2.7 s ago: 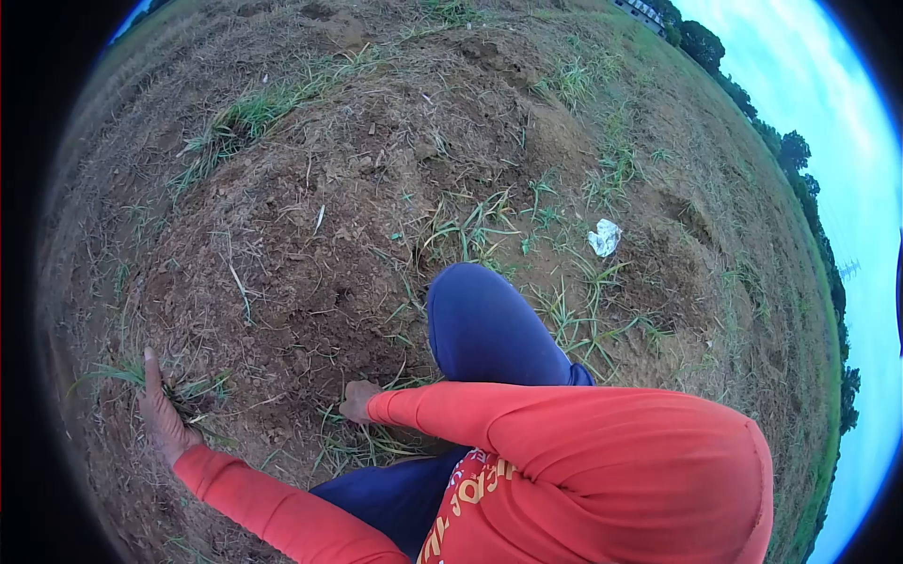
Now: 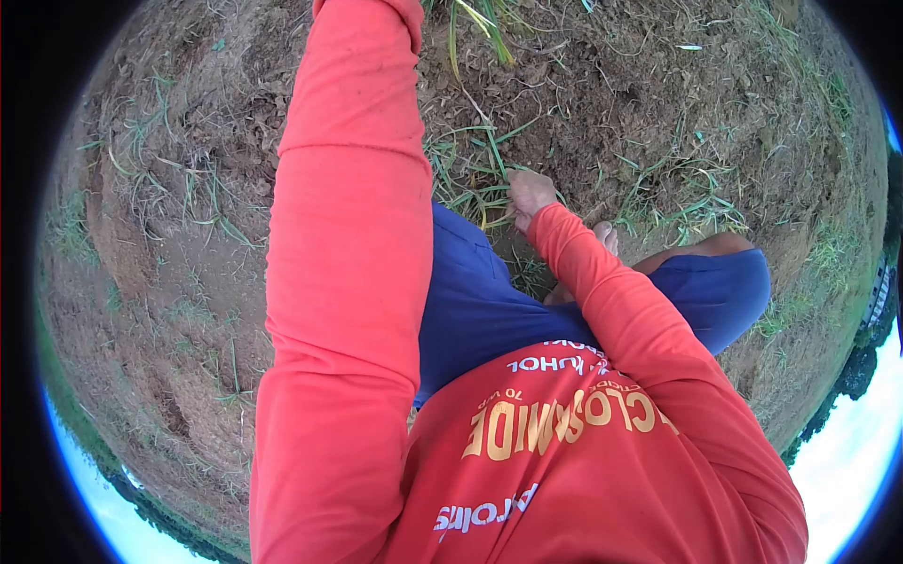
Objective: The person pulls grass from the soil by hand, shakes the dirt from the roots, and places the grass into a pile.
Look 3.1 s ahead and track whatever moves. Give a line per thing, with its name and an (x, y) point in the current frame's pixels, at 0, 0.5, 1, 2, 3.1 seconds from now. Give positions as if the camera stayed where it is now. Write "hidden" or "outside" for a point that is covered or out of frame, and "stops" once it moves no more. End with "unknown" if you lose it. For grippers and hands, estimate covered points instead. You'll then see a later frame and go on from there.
small grass tuft: hidden hidden hidden (493, 160) (673, 29)

